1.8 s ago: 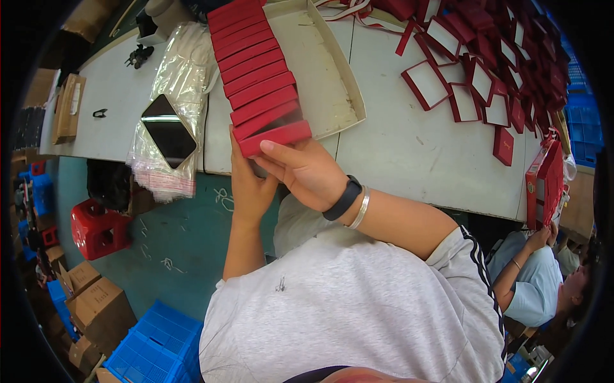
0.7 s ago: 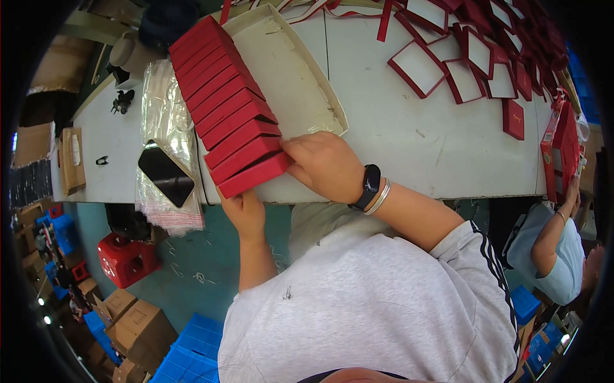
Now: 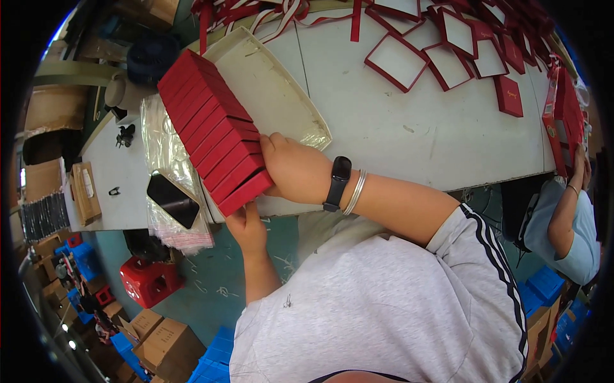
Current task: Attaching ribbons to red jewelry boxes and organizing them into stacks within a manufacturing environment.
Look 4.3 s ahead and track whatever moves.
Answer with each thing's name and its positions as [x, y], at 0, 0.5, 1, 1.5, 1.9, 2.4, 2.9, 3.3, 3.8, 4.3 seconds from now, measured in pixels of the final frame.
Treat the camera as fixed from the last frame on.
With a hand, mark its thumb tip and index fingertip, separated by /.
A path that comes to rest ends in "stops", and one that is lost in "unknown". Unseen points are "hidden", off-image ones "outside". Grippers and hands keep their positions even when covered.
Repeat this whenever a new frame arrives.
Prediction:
red jewelry box lid: [246, 193] [259, 188] stops
red jewelry box lid: [395, 62] [400, 61] [413, 129] [398, 185] [410, 177] [360, 148] [376, 166] [355, 163] [406, 189] [394, 167]
red adhesive ribbon strip: [326, 18] [326, 18] [326, 18] [326, 18] [326, 18] [326, 18] [321, 23] [436, 55] [458, 136] [410, 157]
left hand: [252, 198]/[233, 181] [277, 234]/[252, 225] [374, 142]/[389, 137] [347, 160]/[385, 162] [363, 188]/[399, 167] [359, 187]/[354, 156] [385, 201]/[367, 168] [372, 190]/[376, 169] [413, 208]/[414, 208] [411, 199]/[413, 196]
right hand: [269, 188]/[267, 137] [397, 80]/[403, 69] [450, 122]/[424, 112] [429, 147]/[407, 141] [410, 104]/[372, 111] [385, 119]/[370, 114] [334, 23]/[333, 12] [414, 122]/[394, 113] [433, 182]/[424, 166] [435, 209]/[441, 200]

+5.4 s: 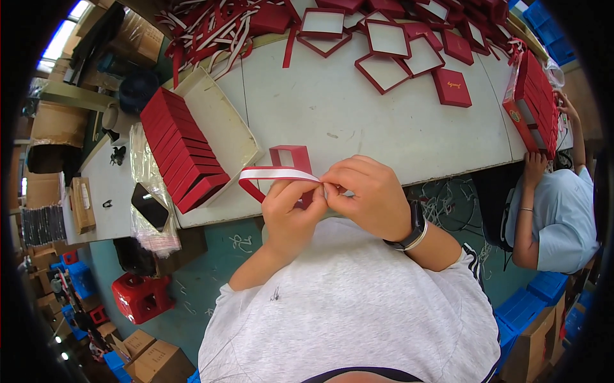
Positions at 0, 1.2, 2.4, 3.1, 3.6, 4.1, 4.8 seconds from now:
red jewelry box lid: [292, 165] [170, 103] [177, 256] [224, 224] [326, 182] [295, 150] [297, 129]
red adhesive ribbon strip: [261, 173] [241, 149] [293, 175] [524, 165] [352, 181] [334, 176] [407, 223]
left hand: [318, 189]/[317, 183] [186, 208]/[185, 179] [195, 271]/[188, 263] [221, 237]/[228, 228] [325, 193]/[342, 191] [311, 173]/[307, 169] [280, 167]/[241, 122]
right hand: [333, 186]/[329, 180] [466, 194]/[463, 185] [278, 244]/[287, 235] unknown

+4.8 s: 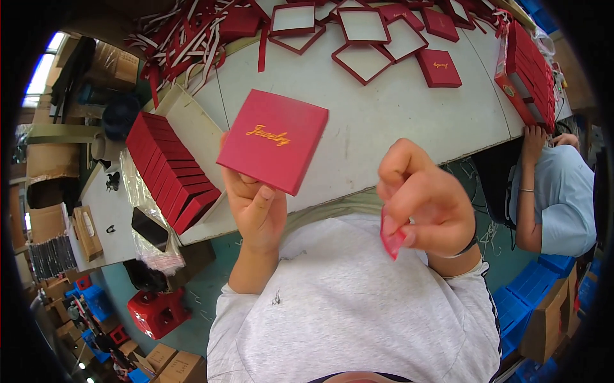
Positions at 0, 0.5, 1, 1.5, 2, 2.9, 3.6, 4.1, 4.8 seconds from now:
red jewelry box lid: [273, 140] [292, 159] [291, 162] [221, 156] [221, 155] [219, 151] [231, 156] [262, 171] [281, 172]
red adhesive ribbon strip: [391, 237] [306, 199] [307, 192] [291, 182] [275, 175] [278, 186] [290, 165] [295, 183] [310, 183]
left hand: [261, 184]/[218, 140] [277, 191]/[250, 151] [285, 190]/[249, 156] [225, 182]/[181, 171] [212, 180]/[179, 161] [218, 169]/[189, 163] [217, 189]/[186, 169] [217, 201]/[221, 175] [226, 177]/[238, 166]
right hand: [394, 244]/[400, 230] [324, 207]/[331, 200] [323, 198]/[334, 197] [319, 197]/[326, 182] [322, 178]/[331, 175] [326, 212]/[341, 206] [332, 152]/[342, 152] [320, 160]/[327, 156] [334, 175]/[342, 159]

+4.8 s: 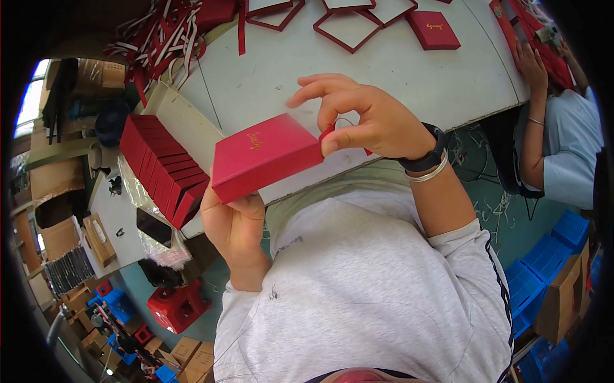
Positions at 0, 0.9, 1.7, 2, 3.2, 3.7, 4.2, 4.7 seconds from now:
red jewelry box lid: [266, 155] [265, 133] [167, 289] [132, 277] [120, 196] [154, 168] [185, 142] [195, 135]
red adhesive ribbon strip: [297, 163] [298, 162] [245, 261] [230, 252] [221, 180] [225, 165] [238, 127] [247, 116]
left hand: [211, 167]/[219, 154] [310, 177]/[225, 128] [246, 320]/[138, 345] [183, 313]/[104, 317] [126, 210]/[89, 217] [136, 206]/[127, 163] [149, 183]/[163, 136] [159, 171]/[174, 131]
right hand: [318, 152]/[328, 134] [300, 168]/[311, 159] [295, 232]/[241, 216] [305, 223]/[274, 200] [273, 179]/[271, 163] [335, 132]/[339, 131] [338, 85]/[343, 88] [347, 73]/[352, 78]

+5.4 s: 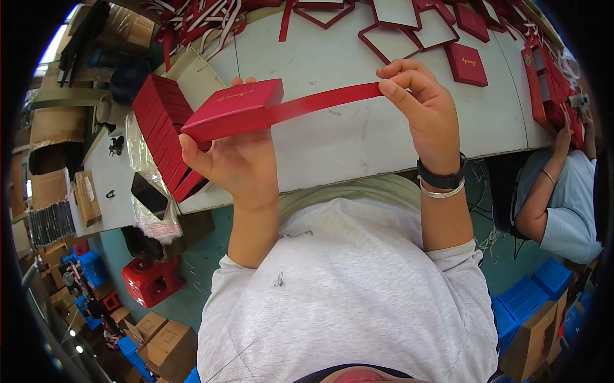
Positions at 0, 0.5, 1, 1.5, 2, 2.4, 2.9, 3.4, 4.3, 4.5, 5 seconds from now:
red jewelry box lid: [233, 109] [255, 110] [270, 115] [275, 129] [290, 130] [287, 132] [279, 138] [310, 132] [188, 51] [173, 49] [197, 68]
red adhesive ribbon strip: [297, 107] [297, 113] [293, 121] [292, 161] [293, 173] [294, 176] [309, 132] [342, 129] [187, 49] [173, 49] [199, 64]
left hand: [175, 139]/[214, 91] [188, 129]/[248, 81] [206, 122]/[268, 83] [219, 118]/[278, 82] [310, 138]/[279, 96] [240, 128]/[258, 105] [221, 135]/[236, 115] [238, 136]/[263, 101] [299, 202]/[299, 191] [298, 197]/[298, 186] [260, 219]/[255, 208]
right hand: [383, 85]/[384, 89] [353, 86]/[354, 89] [342, 90]/[343, 92] [327, 128]/[331, 124] [323, 158]/[329, 139] [321, 165]/[320, 137] [328, 166]/[315, 117] [351, 118]/[328, 123] [191, 47]/[190, 52] [171, 51]/[172, 55] [199, 66]/[195, 71]

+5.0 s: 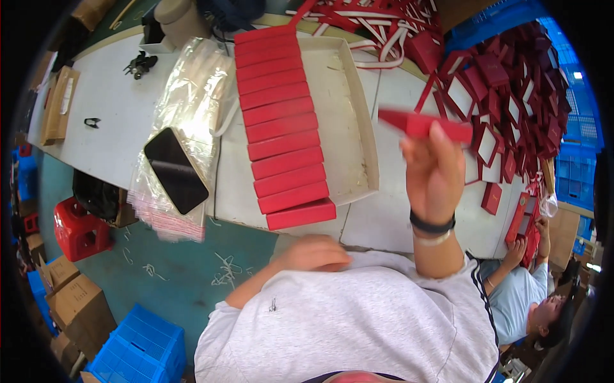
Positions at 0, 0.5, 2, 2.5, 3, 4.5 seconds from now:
red jewelry box lid: [427, 125] [376, 218] [396, 61] [333, 24] [324, 23] [344, 35]
red adhesive ribbon strip: [436, 128] [385, 227] [402, 59] [336, 21] [329, 11] [347, 21]
red jewelry box lid: [423, 52] [423, 52] [423, 52] [423, 52] [423, 52] [441, 50]
left hand: [341, 266]/[348, 258] [278, 198]/[292, 180] [295, 222]/[232, 163] [267, 237]/[237, 173] [266, 233]/[245, 179] [226, 202]/[236, 179]
right hand: [435, 130]/[420, 122] [375, 221]/[355, 219] [383, 48]/[372, 50] [320, 18]/[314, 23] [316, 19]/[305, 31] [434, 63]/[449, 50]

